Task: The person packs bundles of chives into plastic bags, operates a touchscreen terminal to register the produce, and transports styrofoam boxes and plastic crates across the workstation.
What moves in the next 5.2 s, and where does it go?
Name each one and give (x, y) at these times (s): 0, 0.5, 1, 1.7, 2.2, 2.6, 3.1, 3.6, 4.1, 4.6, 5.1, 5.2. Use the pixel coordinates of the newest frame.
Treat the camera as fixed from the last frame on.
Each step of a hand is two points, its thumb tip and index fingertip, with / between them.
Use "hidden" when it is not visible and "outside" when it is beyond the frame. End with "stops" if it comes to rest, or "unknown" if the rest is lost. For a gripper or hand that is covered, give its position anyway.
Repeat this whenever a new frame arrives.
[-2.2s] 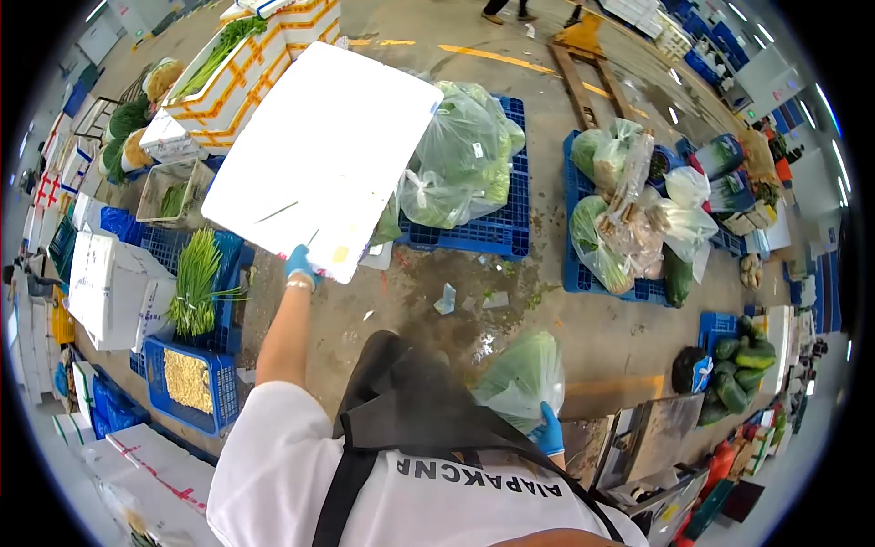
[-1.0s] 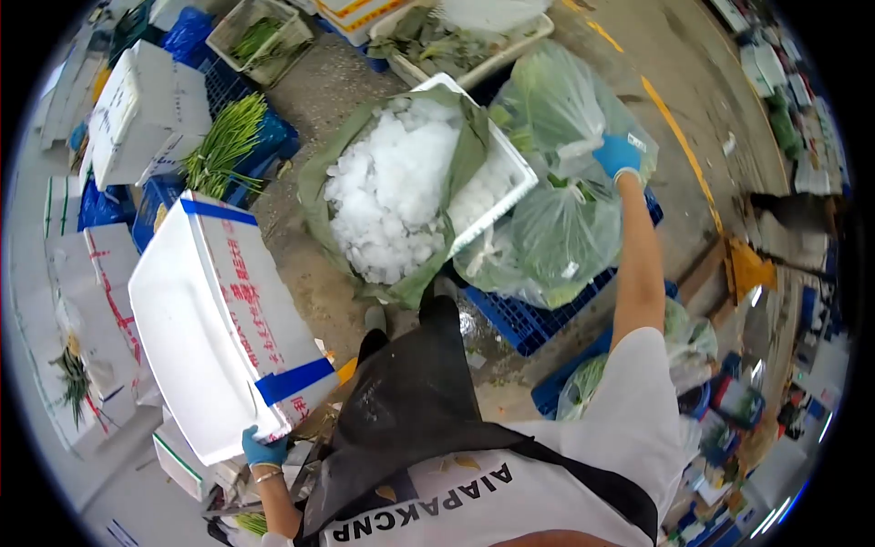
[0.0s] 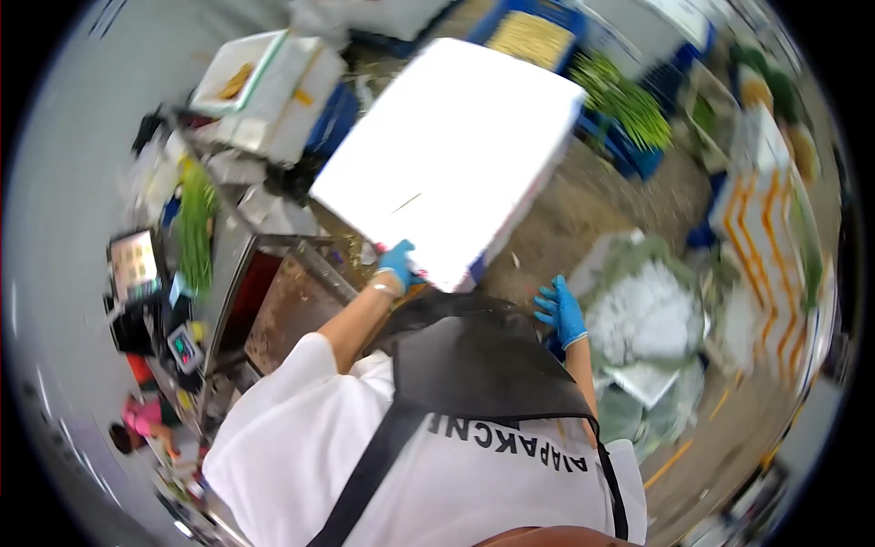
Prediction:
empty white styrofoam box: (448, 161) (457, 69) (513, 9) outside (493, 4) (437, 6) (383, 33) (325, 21) (226, 54) outside hidden hidden
left hand: (411, 245)/(417, 251) (418, 177)/(412, 174) (377, 100)/(381, 108) (314, 146)/(319, 147) (331, 68)/(336, 72) (327, 52)/(336, 63) (325, 105)/(315, 110) (277, 89)/(264, 98) (189, 136)/(185, 146) (217, 45)/(223, 41) (336, 27)/(336, 31) (343, 20)/(344, 26)
right hand: (559, 283)/(550, 287) (471, 182)/(474, 183) (526, 99)/(519, 108) (427, 43)/(434, 55) (472, 75)/(486, 88) (490, 68)/(504, 69) (461, 46)/(467, 48) (429, 20)/(435, 20) (302, 30)/(311, 30) (388, 45)/(402, 51) unknown

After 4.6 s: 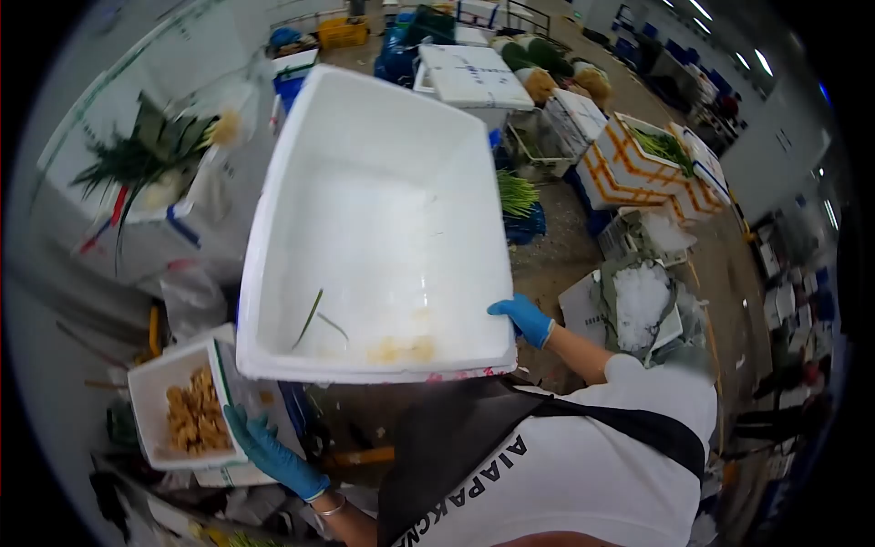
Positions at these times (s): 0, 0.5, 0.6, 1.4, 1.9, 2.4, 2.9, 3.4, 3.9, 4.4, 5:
empty white styrofoam box: (380, 232) outside outside hidden hidden hidden hidden hidden hidden hidden hidden
left hand: (253, 424)/(235, 407) (340, 310)/(332, 313) (358, 298)/(351, 305) (384, 421)/(380, 425) outside outside outside outside outside (209, 513)/(203, 508) (211, 512)/(211, 512)
right hand: (492, 307)/(487, 303) (590, 39)/(574, 37) outside (356, 303)/(344, 306) (329, 496)/(317, 489) outside outside outside outside (178, 488)/(179, 485) (190, 483)/(189, 480)

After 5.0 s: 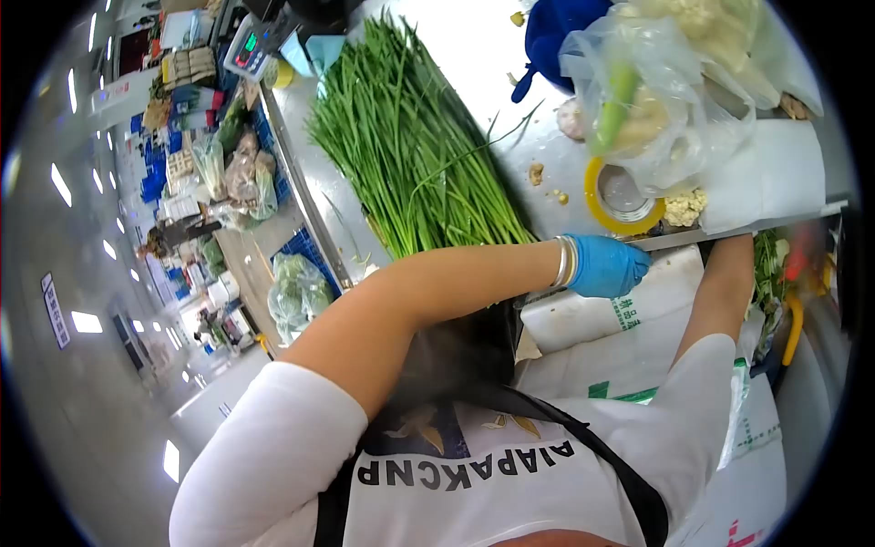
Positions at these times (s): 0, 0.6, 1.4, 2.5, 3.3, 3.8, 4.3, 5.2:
large clear plastic bag: hidden hidden hidden (345, 352) (402, 303) (349, 365) (296, 379) (264, 383)
left hand: (618, 280)/(622, 276) (619, 278)/(626, 275) (389, 374)/(397, 371) (362, 355)/(366, 339) (362, 353)/(368, 342) (372, 364)/(379, 350) (299, 378)/(295, 373) (272, 395)/(271, 389)
right hand: (745, 179)/(749, 178) (746, 180)/(750, 179) (476, 239)/(479, 236) (362, 390)/(378, 388) (462, 277)/(479, 269) (374, 390)/(388, 387) (325, 408)/(331, 401) (240, 378)/(216, 384)

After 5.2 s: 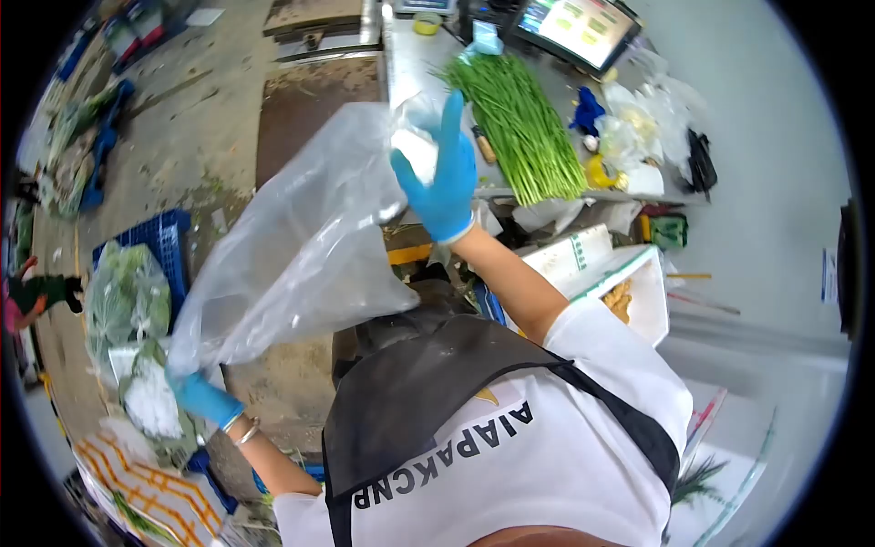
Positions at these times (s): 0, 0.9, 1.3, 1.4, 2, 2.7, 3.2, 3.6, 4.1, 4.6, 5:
bundle of green chives: (520, 126) (520, 126) (520, 126) (516, 132) (505, 132) (525, 163) (513, 188) (528, 168) (536, 176) (504, 205) (479, 217)
large clear plastic bag: (308, 246) (427, 174) (466, 145) (462, 143) (442, 111) (442, 111) (442, 111) (442, 111) (456, 128) (313, 258) (347, 245)
curved knife with wooden handle: (481, 139) (439, 129) (434, 120) stops
left hand: (188, 360)/(177, 352) (442, 210)/(436, 190) (493, 148)/(490, 152) (497, 146)/(492, 149) (529, 110)/(518, 116) (536, 139)/(519, 159) (538, 143)/(530, 149) (556, 116)/(537, 123) (477, 68)/(473, 67) (268, 253)/(260, 274) (342, 272)/(345, 288)
right hand: (395, 154)/(453, 98) (446, 144)/(446, 142) (569, 102)/(572, 112) (566, 119)/(565, 128) (530, 101)/(517, 114) (568, 144)/(571, 158) (491, 164)/(481, 172) (507, 119)/(487, 136) (561, 148)/(525, 161) (527, 183)/(512, 195) (497, 194)/(486, 209)

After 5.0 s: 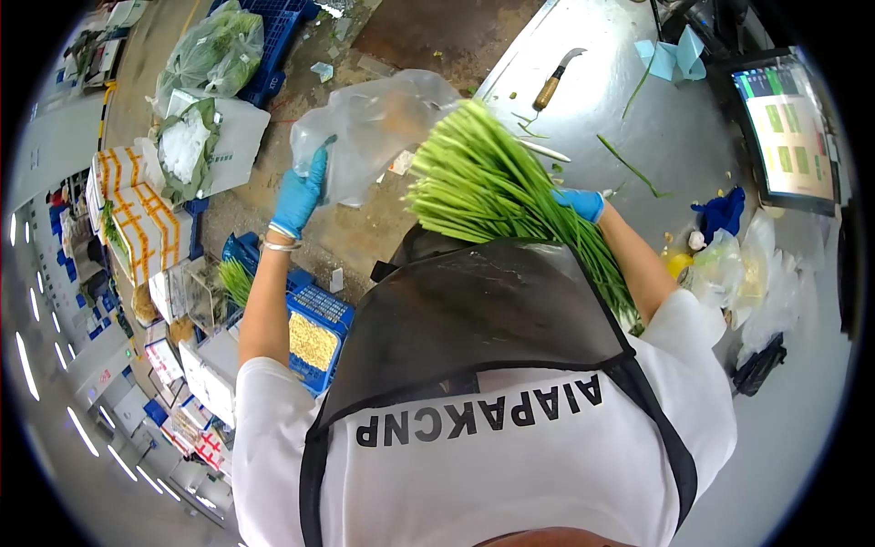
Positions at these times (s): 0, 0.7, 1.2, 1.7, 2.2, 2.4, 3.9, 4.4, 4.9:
bundle of green chives: (520, 198) (445, 179) (448, 198) (347, 147) (457, 61) (561, 146) (662, 145) (707, 181) (739, 216)
large clear plastic bag: (372, 130) (323, 205) (304, 204) (330, 153) (420, 106) (542, 167) (671, 150) (708, 183) (755, 222)
left hand: (323, 157)/(325, 169) (294, 264)/(301, 236) (301, 274)/(308, 267) (380, 254)/(374, 232) (270, 282)/(285, 242) (310, 217)/(361, 164) (691, 59)/(679, 46) (688, 24)/(707, 22) unknown
right hand: (546, 195)/(529, 197) (448, 202)/(432, 209) (416, 195)/(403, 203) (385, 172)/(376, 174) (412, 45)/(407, 36) (621, 133)/(610, 111) (753, 131)/(751, 102) (732, 289)/(728, 286) (768, 338)/(772, 310)

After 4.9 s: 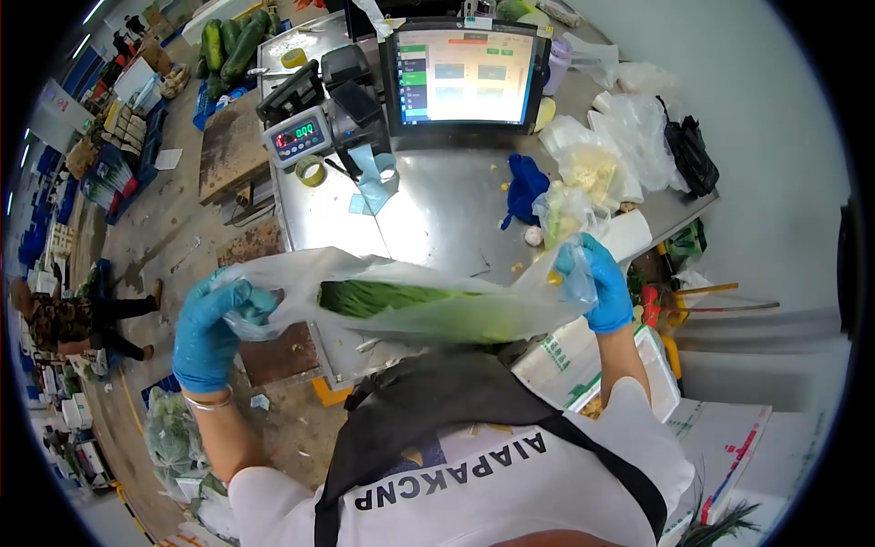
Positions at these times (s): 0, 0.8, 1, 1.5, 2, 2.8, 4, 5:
bundle of green chives: (417, 305) (407, 274) (437, 237) (430, 212) (448, 196) (434, 314) (378, 336) (492, 301)
large clear plastic bag: (417, 301) (409, 251) (434, 218) (432, 200) (448, 191) (429, 312) (391, 333) (516, 282)
left hand: (226, 286)/(253, 273) (420, 257)/(407, 201) (398, 233)/(384, 175) (375, 238)/(364, 211) (401, 212)/(396, 178) (348, 314)/(343, 259) (451, 391)/(460, 371) (349, 234)/(360, 215)
right hand: (587, 257)/(566, 236) (481, 174)/(485, 175) (457, 109)/(466, 112) (388, 82)/(407, 84) (498, 185)/(503, 141) (542, 288)/(577, 244) (479, 388)/(483, 362) (656, 247)/(646, 233)

